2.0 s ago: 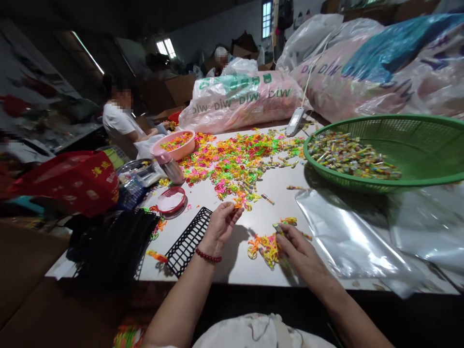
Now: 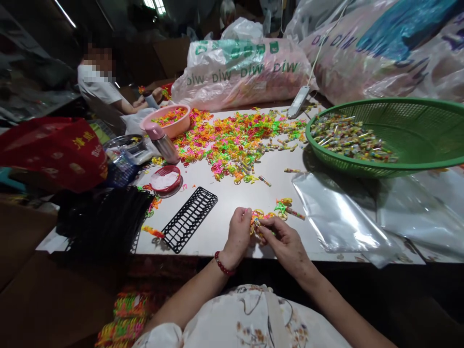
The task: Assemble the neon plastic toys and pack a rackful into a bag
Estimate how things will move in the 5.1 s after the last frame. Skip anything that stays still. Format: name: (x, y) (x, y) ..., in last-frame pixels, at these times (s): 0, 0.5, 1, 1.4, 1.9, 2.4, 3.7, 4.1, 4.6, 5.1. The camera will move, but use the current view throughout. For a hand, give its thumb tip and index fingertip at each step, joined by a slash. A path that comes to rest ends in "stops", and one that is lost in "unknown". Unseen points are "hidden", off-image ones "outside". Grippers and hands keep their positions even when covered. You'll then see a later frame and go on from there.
pink plastic toy: hidden hidden (218, 180) (223, 190) (243, 213) (233, 216) (244, 215) (247, 217) (244, 214) hidden
small candy tube: (265, 181) (265, 181) (264, 181) (266, 186) (259, 210) (261, 205) (254, 218) (253, 220) (249, 216) hidden
left hand: (252, 208)/(251, 216) (248, 195)/(248, 206) (222, 176)/(217, 175) (225, 191)/(229, 190) (244, 213)/(244, 210) (238, 203)/(234, 211) (242, 207)/(243, 214) (244, 209)/(242, 215) (242, 206)/(242, 215) (240, 181)/(238, 179)
right hand: (260, 225)/(257, 224) (264, 221)/(260, 224) (267, 181)/(267, 183) (264, 194)/(262, 188) (253, 215)/(258, 222) (258, 211)/(257, 213) (254, 222)/(251, 221) (254, 224)/(248, 220) (247, 222)/(246, 226) (286, 172)/(283, 174)

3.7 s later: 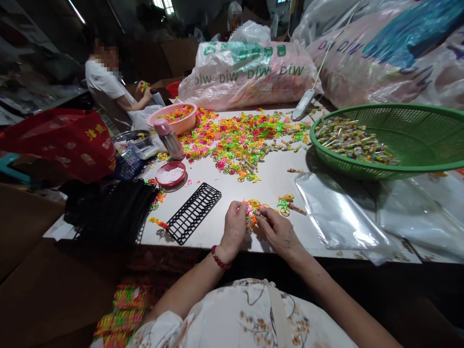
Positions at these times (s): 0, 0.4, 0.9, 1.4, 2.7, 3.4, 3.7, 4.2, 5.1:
yellow plastic toy: hidden hidden hidden (243, 174) (228, 200) (243, 207) (246, 209) (246, 211) hidden
small candy tube: (295, 171) (295, 171) (295, 171) (296, 168) (249, 201) (252, 208) (253, 210) (252, 213) hidden
left hand: (247, 202)/(247, 209) (248, 204)/(247, 210) (246, 202)/(246, 210) (244, 178)/(243, 177) (238, 198)/(233, 197) (239, 199)/(241, 208) (244, 200)/(244, 208) (245, 201)/(244, 210) unknown
right hand: (258, 217)/(255, 216) (258, 218)/(253, 215) (252, 216)/(250, 220) (289, 172)/(286, 174) (252, 214)/(245, 197) (249, 215)/(248, 211) (252, 212)/(251, 214) (252, 215)/(250, 217) (254, 175)/(255, 178)

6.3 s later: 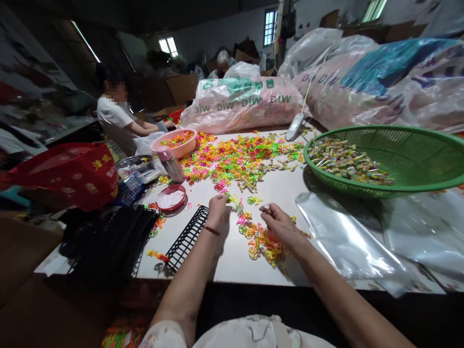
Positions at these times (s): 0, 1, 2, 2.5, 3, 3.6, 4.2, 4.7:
yellow-green plastic toy: (231, 199) (242, 230) (248, 234) (249, 237) (248, 244) hidden hidden hidden
small candy tube: (264, 208) (254, 219) (257, 236) (256, 238) (253, 245) hidden hidden hidden
small candy tube: hidden hidden hidden hidden hidden hidden (251, 181) (261, 184)
left hand: (231, 195)/(229, 201) (250, 233)/(248, 240) (246, 229)/(247, 240) (245, 231)/(244, 243) (244, 231)/(242, 243) (232, 196)/(229, 196) (224, 194)/(225, 187) (228, 197)/(226, 195)
right hand: (262, 212)/(260, 211) (251, 226)/(254, 224) (253, 242)/(258, 254) (253, 241)/(251, 246) (251, 247)/(257, 260) (281, 221)/(282, 220) (245, 190)/(247, 187) (256, 190)/(258, 189)

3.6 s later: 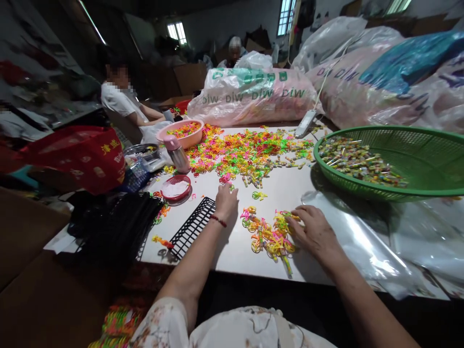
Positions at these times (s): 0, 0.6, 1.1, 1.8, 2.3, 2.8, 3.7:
pink plastic toy with rings: (231, 188) (230, 182) (229, 184) (237, 216) (238, 234) (244, 243) (240, 250)
small candy tube: hidden (258, 176) (268, 180) (281, 231) (266, 251) (260, 261) (246, 264)
left hand: (238, 189)/(234, 189) (229, 187)/(231, 181) (234, 191)/(231, 188) (232, 207)/(244, 209) (231, 222)/(243, 222) (236, 232)/(249, 232) (239, 238)/(245, 240)
right hand: (287, 217)/(288, 216) (251, 185)/(253, 181) (263, 185)/(265, 184) (283, 222)/(280, 224) (251, 250)/(252, 249) (244, 264)/(245, 256) (242, 264)/(239, 261)

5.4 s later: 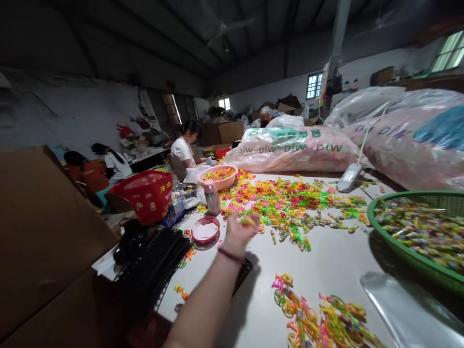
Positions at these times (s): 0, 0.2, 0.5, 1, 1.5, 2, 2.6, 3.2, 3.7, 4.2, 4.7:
small candy tube: hidden hidden hidden outside (334, 344) outside outside outside outside outside hidden
pink and red plastic toy: hidden hidden hidden (256, 231) (286, 313) (294, 341) (294, 343) (292, 345) outside outside hidden

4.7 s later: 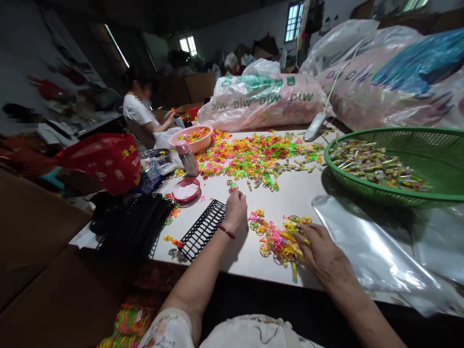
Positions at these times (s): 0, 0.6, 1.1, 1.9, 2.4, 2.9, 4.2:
green and red plastic toy: (233, 187) (238, 193) (257, 232) (259, 242) (260, 243) (259, 245) hidden
left hand: (244, 197)/(245, 199) (238, 188)/(236, 193) (249, 218)/(256, 227) (254, 224)/(256, 227) (256, 227)/(257, 228) unknown
right hand: (296, 238)/(294, 227) (278, 240)/(276, 246) (266, 242)/(259, 230) (270, 240)/(271, 236) (270, 242)/(269, 238) (271, 251)/(262, 245) (295, 215)/(288, 213)

